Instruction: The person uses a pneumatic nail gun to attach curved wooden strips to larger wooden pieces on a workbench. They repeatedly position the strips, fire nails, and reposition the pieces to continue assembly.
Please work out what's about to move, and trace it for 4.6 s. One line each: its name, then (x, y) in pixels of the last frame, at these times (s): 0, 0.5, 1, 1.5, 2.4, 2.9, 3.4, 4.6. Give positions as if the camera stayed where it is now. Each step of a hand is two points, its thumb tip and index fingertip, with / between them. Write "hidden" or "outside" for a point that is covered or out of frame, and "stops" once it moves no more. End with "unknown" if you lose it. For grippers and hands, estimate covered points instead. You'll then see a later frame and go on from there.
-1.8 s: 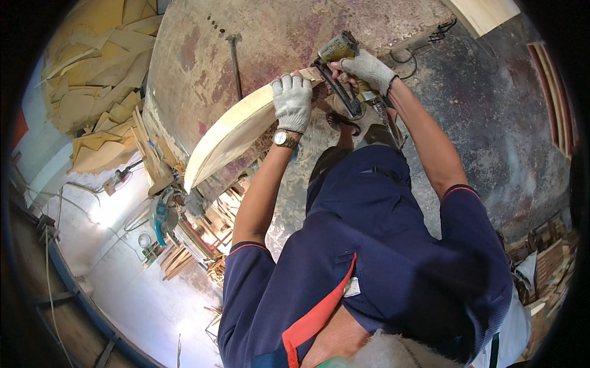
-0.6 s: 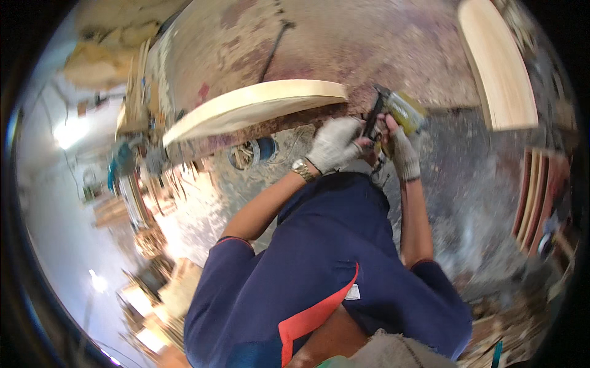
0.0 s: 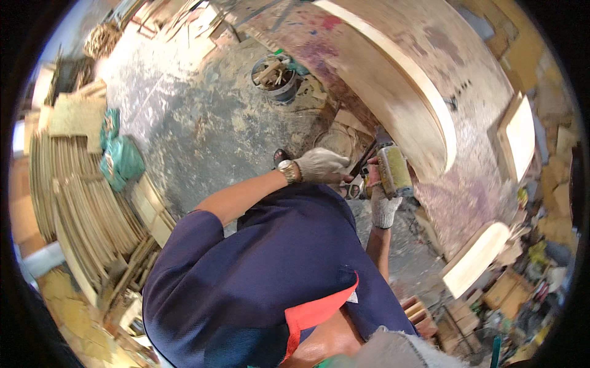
yellow pneumatic nail gun: (387, 168) (338, 116) (334, 73) (318, 68) (319, 83) (312, 77) (312, 77) (301, 75)
left hand: (343, 179)/(341, 165) (241, 148)/(241, 142) (265, 97)/(262, 94) (286, 41)/(288, 38) outside outside outside (301, 49)/(304, 55)
right hand: (369, 167)/(378, 156) (319, 120)/(337, 118) (313, 74)/(327, 73) (310, 71)/(319, 69) (312, 78)/(321, 83) (307, 75)/(316, 81) (305, 74)/(317, 79) (293, 81)/(314, 76)

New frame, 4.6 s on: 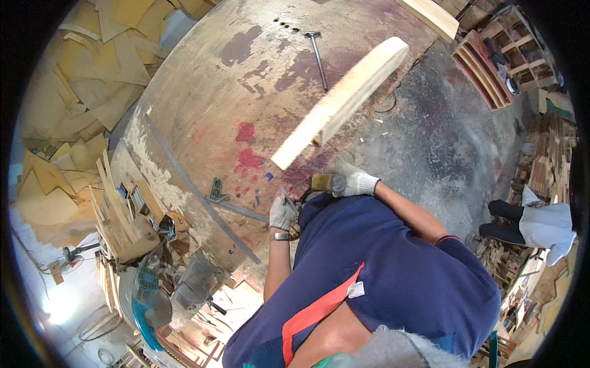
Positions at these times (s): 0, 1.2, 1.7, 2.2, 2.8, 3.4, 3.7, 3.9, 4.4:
yellow pneumatic nail gun: (324, 184) (476, 151) (466, 97) (424, 72) (413, 72) (418, 40) (403, 56) (397, 61) (399, 65)
thin flexible wooden strip: (323, 112) (323, 112) (323, 112) (323, 112) (323, 112) (324, 93) (306, 102) stops
left hand: (279, 190)/(285, 186) (470, 134)/(468, 130) (461, 103)/(450, 100) (424, 48)/(413, 40) (423, 66)/(396, 65) (386, 56)/(373, 38) (374, 71)/(360, 56) stops
right hand: (333, 191)/(323, 171) (479, 154)/(468, 144) (481, 91)/(472, 84) (417, 53)/(399, 63) (450, 109)/(423, 99) (423, 44)/(414, 43) (402, 54)/(399, 60) (395, 58)/(393, 64) (396, 63)/(397, 69)

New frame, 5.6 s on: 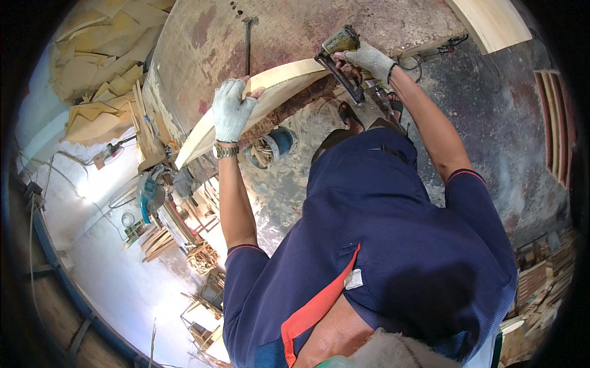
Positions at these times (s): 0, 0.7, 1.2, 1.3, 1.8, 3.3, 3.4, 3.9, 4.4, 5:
yellow pneumatic nail gun: (343, 55) (339, 53) (347, 67) (347, 65) (336, 57) (321, 56) (318, 54) (317, 52) (335, 65) (316, 68)
curved wooden panel: (263, 99) (261, 100) (262, 100) (262, 100) (260, 102) (254, 108) stops
right hand: (335, 54)/(336, 60) (330, 55)/(332, 60) (337, 69)/(341, 74) (336, 68)/(339, 72) (324, 59)/(330, 68) (308, 60)/(316, 66) (305, 59)/(314, 65) (304, 56)/(313, 62) (322, 68)/(330, 72) (305, 71)/(311, 73)

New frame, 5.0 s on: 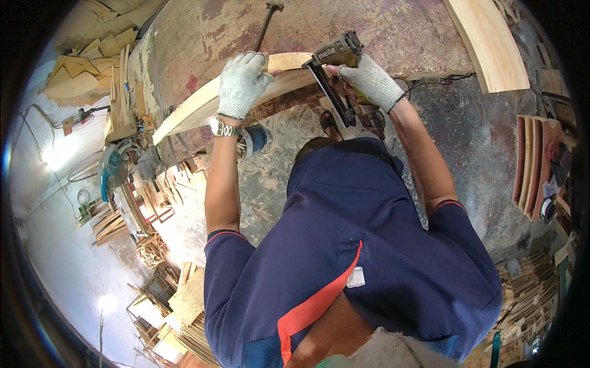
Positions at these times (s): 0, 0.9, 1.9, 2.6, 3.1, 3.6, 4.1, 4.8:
yellow pneumatic nail gun: (339, 66) (344, 65) (316, 61) (347, 73) (323, 73) (297, 81) (298, 80) (292, 64)
curved wooden panel: (267, 85) (250, 88) (241, 93) (248, 102) (242, 105) (238, 106) (236, 101) (225, 103)
thin flexible wooden strip: (208, 91) (196, 103) (192, 106) (201, 123) (197, 123) (195, 122) (194, 115) (185, 110)
left hand: (270, 72)/(265, 56) (248, 84)/(241, 64) (254, 81)/(248, 62) (269, 105)/(255, 84) (269, 104)/(255, 83) (269, 99)/(256, 77) (268, 88)/(255, 68) (242, 66)/(245, 59)
right hand: (329, 66)/(331, 70) (335, 63)/(336, 63) (322, 70)/(316, 65) (344, 76)/(344, 70) (322, 82)/(327, 74) (300, 95)/(309, 76) (305, 93)/(308, 75) (301, 74)/(302, 60)

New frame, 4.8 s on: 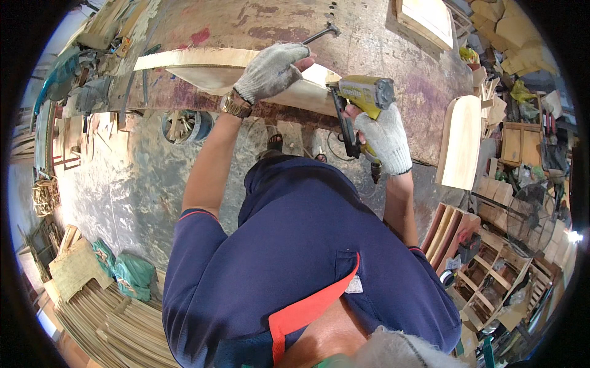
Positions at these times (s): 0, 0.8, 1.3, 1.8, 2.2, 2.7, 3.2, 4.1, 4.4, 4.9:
yellow pneumatic nail gun: (361, 101) (397, 95) (391, 107) stops
curved wooden panel: (258, 81) (274, 83) (272, 85) (258, 82) (255, 82) (264, 86) (261, 130) (282, 85) outside (420, 12)
thin flexible wooden strip: (207, 57) (214, 56) (213, 21) (206, 30) (227, 37) (409, 57) (417, 88) stops
left hand: (312, 65)/(308, 58) (280, 77)/(275, 50) (269, 65)/(296, 39) (213, 66)/(193, 55) (258, 66)/(245, 64) (284, 51)/(272, 56) (192, 141)/(198, 133) (218, 108)/(215, 96) (343, 10)/outside (285, 145)/(282, 138)
right hand: (350, 109)/(352, 97) (389, 109)/(401, 95) (286, 87)/(302, 58) (283, 78)/(294, 57) (296, 77)/(301, 59) (388, 92)/(387, 95) (385, 129)/(371, 134) (376, 123)/(371, 111) (463, 71)/(454, 54) (419, 144)/(410, 139)

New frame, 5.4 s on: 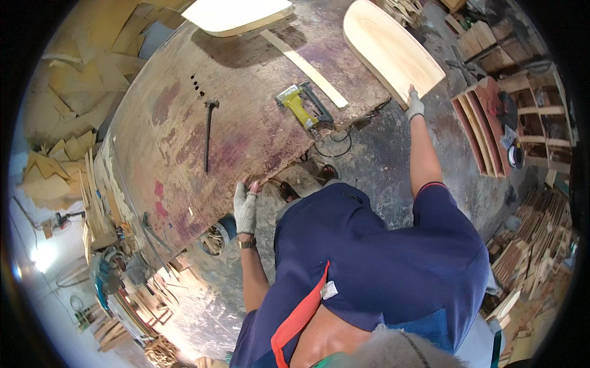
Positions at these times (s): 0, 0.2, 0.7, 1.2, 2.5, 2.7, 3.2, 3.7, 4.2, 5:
curved wooden panel: (392, 52) (386, 59) (384, 117) (376, 122) (201, 200) (205, 200) (203, 207) (207, 205) (205, 205) (200, 205)
thin flexible wooden strip: (305, 68) (305, 68) (305, 68) (305, 68) (309, 75) (291, 85) (182, 200) (188, 200) (190, 193) (185, 191)
left hand: (254, 182)/(249, 175) (286, 155)/(278, 143) (343, 120)/(333, 120) (339, 95)/(342, 95) (194, 204)/(185, 190) (194, 206)/(185, 191) (232, 192)/(232, 176) (235, 188)/(234, 171) (231, 182)/(229, 167) (245, 169)/(245, 166)
right hand: (412, 84)/(407, 90) (399, 91)/(396, 101) (400, 169)/(391, 175) (405, 179)/(390, 184) (327, 102)/(334, 99) (312, 112)/(312, 107) (269, 181)/(259, 168) (263, 175)/(260, 160) (257, 165)/(253, 157) (260, 162)/(252, 150)

